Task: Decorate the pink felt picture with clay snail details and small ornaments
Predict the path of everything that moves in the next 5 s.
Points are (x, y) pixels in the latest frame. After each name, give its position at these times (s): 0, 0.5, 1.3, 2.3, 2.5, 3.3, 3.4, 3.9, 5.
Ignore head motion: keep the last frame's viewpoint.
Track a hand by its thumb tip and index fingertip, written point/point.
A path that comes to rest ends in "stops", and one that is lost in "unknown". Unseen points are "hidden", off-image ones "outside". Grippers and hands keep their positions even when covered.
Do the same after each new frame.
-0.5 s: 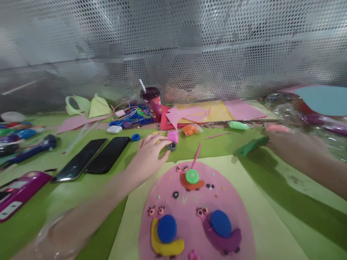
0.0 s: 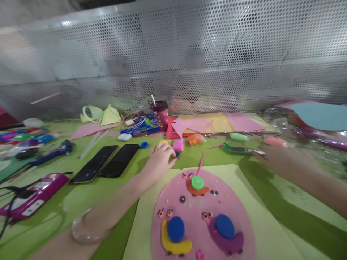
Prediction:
small cap of dark gray clay: (176, 155) (164, 155) (161, 152) stops
pink snail picture on yellow paper: (201, 220) (201, 220) (202, 213) (203, 208) (203, 206) (203, 210) (203, 211) (205, 211) (209, 205)
left hand: (176, 157)/(175, 157) (164, 152)/(162, 157) (160, 170)/(158, 165) (169, 178)/(173, 162) (170, 171)/(184, 168) (170, 174)/(182, 175) (170, 173)/(183, 173) (170, 175)/(183, 173) (171, 173)/(182, 169)
right hand: (258, 149)/(268, 156) (235, 169)/(227, 164) (210, 162)/(203, 167) (202, 162)/(191, 168) (201, 163)/(190, 168) (201, 164)/(193, 169) (201, 164)/(193, 169) (201, 165)/(192, 169) (198, 157)/(191, 161)

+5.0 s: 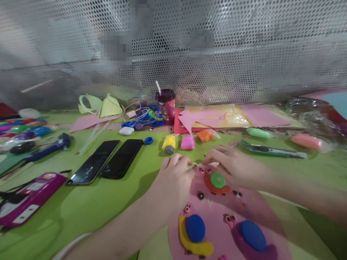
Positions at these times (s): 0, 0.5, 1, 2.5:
pink plastic sculpting tool: (232, 146) (222, 147) (213, 149) (200, 149)
left hand: (184, 177)/(195, 171) (193, 183)/(202, 170) (196, 182)/(202, 170) (193, 178)/(199, 173)
right hand: (217, 160)/(208, 164) (211, 150)/(209, 155) (219, 147)/(215, 150) (201, 141)/(205, 147)

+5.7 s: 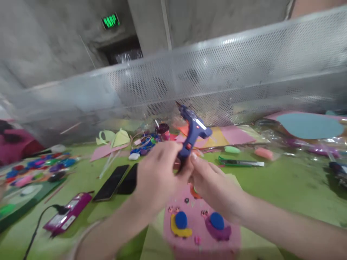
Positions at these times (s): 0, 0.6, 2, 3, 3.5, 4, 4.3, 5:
dark blue hot glue gun: (192, 129) (229, 140) (196, 161) (192, 164) (191, 165) (190, 166) (185, 165) (179, 164)
left hand: (183, 152)/(179, 148) (190, 156)/(191, 165) (184, 179)/(186, 181) (185, 181)/(183, 181) (184, 181)/(183, 180) (184, 182)/(183, 180) (185, 182)/(182, 179) (186, 183)/(182, 179)
right hand: (190, 152)/(173, 151) (215, 154)/(214, 154) (200, 177)/(203, 176) (201, 184)/(207, 188) (202, 184)/(209, 188) (202, 183)/(209, 189) (201, 180)/(206, 185) (196, 180)/(201, 181)

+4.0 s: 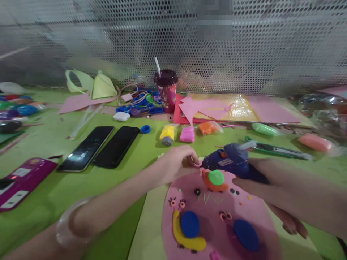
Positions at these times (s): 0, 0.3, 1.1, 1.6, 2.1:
dark blue hot glue gun: (232, 160) (226, 156) (218, 153) (312, 173) (310, 182)
left hand: (198, 169)/(196, 166) (199, 170)/(196, 165) (202, 172)/(195, 164) (203, 167)/(199, 167) (202, 165)/(204, 169)
right hand: (232, 181)/(241, 190) (233, 178)/(240, 186) (236, 184)/(237, 183) (301, 198)/(303, 219) (306, 208)/(295, 216)

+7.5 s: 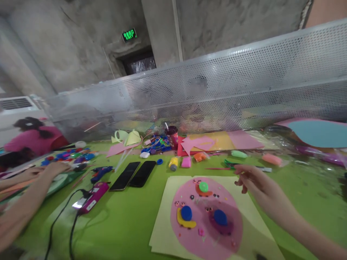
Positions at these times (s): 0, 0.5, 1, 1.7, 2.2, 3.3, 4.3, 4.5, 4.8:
small cap of dark gray clay: (173, 168) (168, 163) (164, 159) (159, 164) stops
bag of yellow clay: (174, 162) (174, 162) (174, 162) (174, 162) (174, 162) (174, 162) (186, 161) (188, 165) (196, 159)
right hand: (242, 175)/(236, 170) (233, 171)/(230, 172) (231, 172)/(229, 174) (231, 178)/(230, 180) (233, 177)/(232, 179) (232, 182)/(228, 182) (206, 167)/(204, 170) (197, 162)/(197, 166) (203, 166)/(201, 167)

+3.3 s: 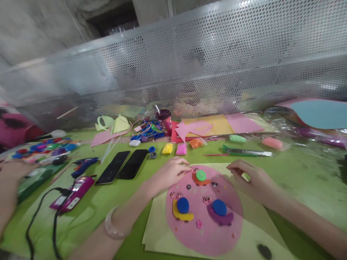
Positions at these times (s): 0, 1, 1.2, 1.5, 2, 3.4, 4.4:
bag of yellow clay: (168, 149) (183, 151) (185, 155) (195, 149) (194, 159) (191, 170) (191, 178)
left hand: (187, 171)/(194, 171) (188, 154)/(179, 126) (189, 156)/(179, 131) (189, 161)/(188, 159) (192, 162)/(192, 165) (201, 177)/(195, 156) (200, 182)/(197, 168)
right hand: (234, 171)/(228, 170) (207, 157)/(204, 161) (196, 151)/(196, 155) (204, 156)/(201, 157) (203, 169)/(196, 168) (201, 162)/(202, 163) (203, 162)/(204, 167)

